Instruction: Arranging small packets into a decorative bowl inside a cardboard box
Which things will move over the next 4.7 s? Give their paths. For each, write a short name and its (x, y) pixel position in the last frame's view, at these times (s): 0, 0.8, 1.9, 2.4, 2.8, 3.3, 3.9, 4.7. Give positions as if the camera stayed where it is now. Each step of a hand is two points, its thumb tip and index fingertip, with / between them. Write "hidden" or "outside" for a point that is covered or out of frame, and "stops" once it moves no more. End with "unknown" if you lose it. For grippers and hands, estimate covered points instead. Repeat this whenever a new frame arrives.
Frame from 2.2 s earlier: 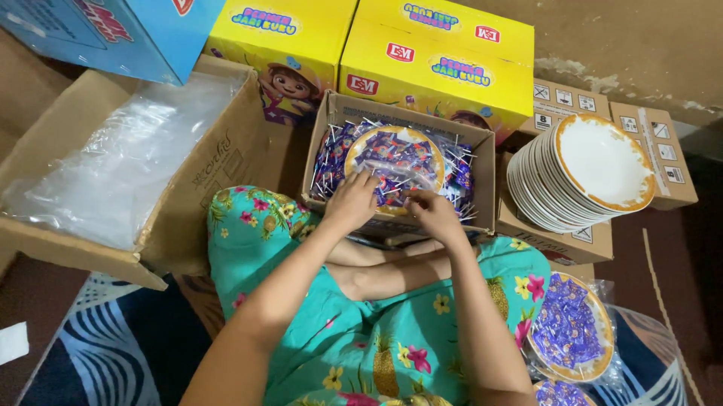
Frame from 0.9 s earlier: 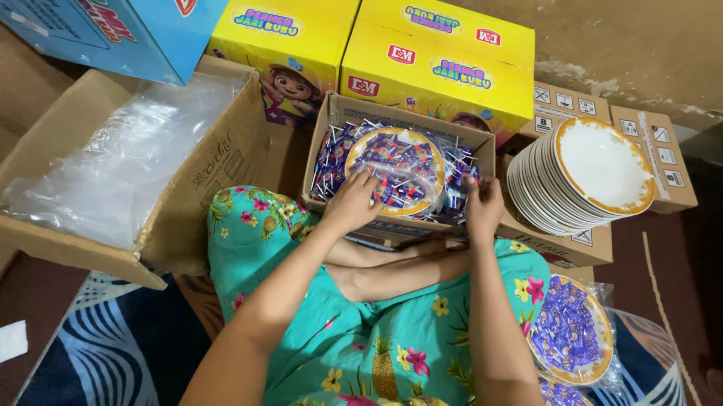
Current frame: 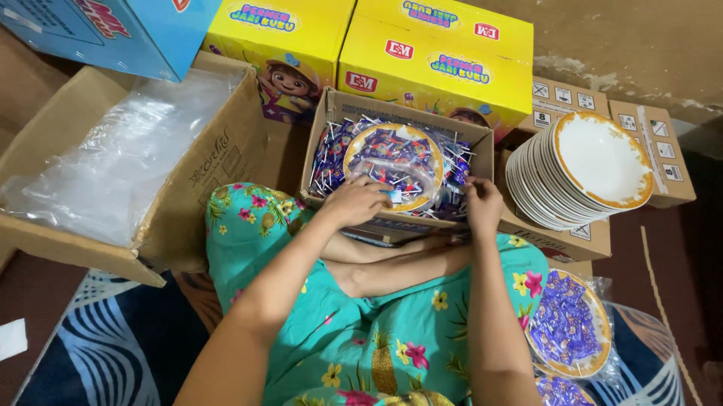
left hand: (382, 204)/(391, 206) (378, 206)/(384, 200) (386, 210)/(384, 196) (390, 206)/(389, 196) (389, 207)/(392, 187) (386, 206)/(391, 190) (361, 177)/(364, 164) (379, 202)/(384, 183)
right hand: (467, 184)/(467, 180) (433, 205)/(436, 202) (414, 211)/(411, 203) (426, 190)/(422, 182) (444, 199)/(439, 196) (433, 205)/(434, 200) (426, 189)/(425, 184) (395, 198)/(390, 180)

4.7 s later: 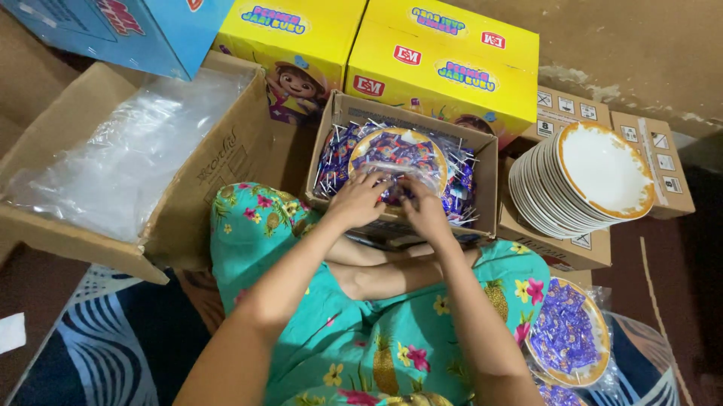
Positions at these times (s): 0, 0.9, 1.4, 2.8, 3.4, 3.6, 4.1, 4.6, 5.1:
left hand: (385, 203)/(390, 184) (388, 203)/(392, 192) (387, 205)/(390, 193) (379, 194)/(384, 181) (368, 182)/(374, 174) (382, 196)/(383, 199) (384, 203)/(380, 196) (385, 204)/(390, 190) (379, 192)/(380, 177)
right hand: (401, 200)/(397, 182) (435, 211)/(438, 205) (431, 210)/(435, 209) (477, 194)/(486, 184) (417, 206)/(417, 203) (416, 208)/(412, 197) (412, 206)/(413, 194) (410, 207)/(410, 191) (460, 191)/(460, 186)

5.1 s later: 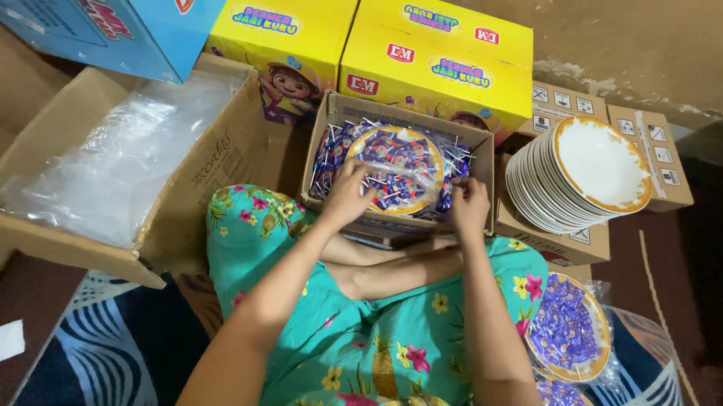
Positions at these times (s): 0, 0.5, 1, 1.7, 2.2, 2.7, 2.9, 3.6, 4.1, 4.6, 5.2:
small candy packet: hidden hidden (461, 176) (407, 192) hidden hidden hidden hidden hidden hidden hidden
left hand: (375, 192)/(376, 176) (360, 173)/(362, 170) (363, 187)/(374, 171) (363, 179)/(370, 163) (364, 180)/(370, 165) (363, 181)/(370, 166) (360, 178)/(362, 161) (346, 191)/(349, 188) (357, 183)/(349, 186) (366, 190)/(358, 188) (357, 204)/(352, 196)
right hand: (457, 188)/(456, 183) (435, 197)/(442, 197) (464, 187)/(490, 164) (416, 204)/(404, 194) (401, 210)/(396, 207) (391, 204)/(401, 199) (401, 204)/(406, 195) (430, 212)/(430, 200) (446, 197)/(453, 191) (439, 199)/(443, 197) (430, 209)/(435, 206)

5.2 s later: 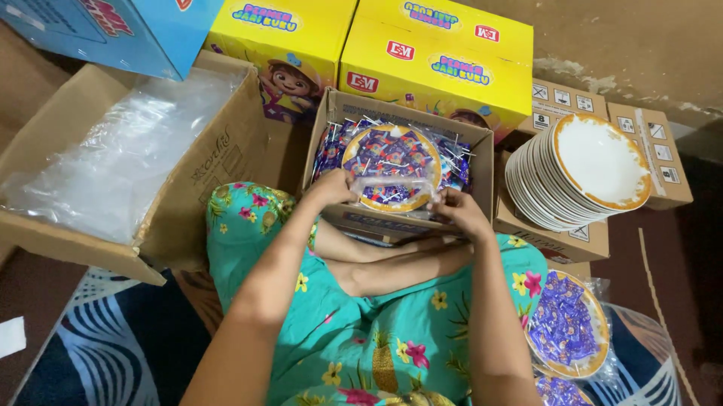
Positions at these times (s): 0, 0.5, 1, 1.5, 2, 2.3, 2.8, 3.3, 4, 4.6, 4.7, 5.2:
gold-rimmed bowl of purple candy packets: (391, 168) (391, 168) (391, 168) (389, 165) (392, 166) (391, 164) (394, 168) (390, 154) (378, 138) (358, 125) (352, 122) (370, 118)
clear plastic bag: (394, 167) (395, 166) (395, 170) (392, 169) (395, 171) (397, 171) (399, 178) (400, 174) (397, 162) (391, 154) (383, 148) (399, 141)
left hand: (357, 201)/(352, 193) (355, 177)/(347, 170) (356, 188)/(363, 184) (352, 177)/(346, 173) (356, 186)/(347, 181) (353, 164)/(354, 170) (358, 165)/(353, 167) (352, 154)/(347, 150) (338, 156)/(330, 148) (322, 151)/(309, 144) (320, 152)/(305, 143) (340, 153)/(320, 147)
right hand: (430, 207)/(435, 203) (451, 193)/(458, 192) (459, 192)/(454, 185) (430, 205)/(443, 198) (454, 195)/(460, 193) (456, 198)/(458, 188) (455, 200)/(450, 187) (461, 205)/(456, 181) (481, 191)/(483, 182) (494, 193)/(498, 190) (494, 191)/(502, 194) (393, 180)/(414, 173)

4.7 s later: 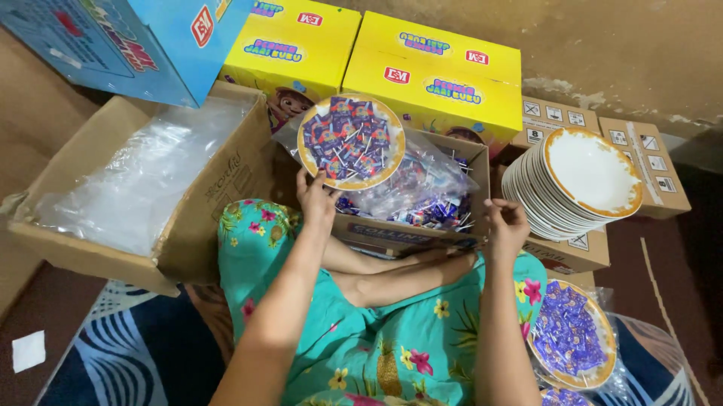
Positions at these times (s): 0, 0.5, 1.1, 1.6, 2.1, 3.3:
gold-rimmed bowl of purple candy packets: (351, 141) (366, 136) (335, 121) (348, 133) (347, 134) (440, 171)
clear plastic bag: (382, 165) (395, 157) (375, 156) (383, 166) (374, 169) (433, 179)
left hand: (323, 169)/(309, 162) (341, 170)/(322, 165) (311, 158)/(295, 156) (318, 165)/(304, 158) (309, 163)/(298, 155) (371, 182)/(382, 145)
right hand: (487, 201)/(494, 203) (390, 192)/(411, 186) (417, 232)/(423, 224) (464, 174)/(492, 177) (497, 175)/(505, 162) (494, 161)/(486, 170)

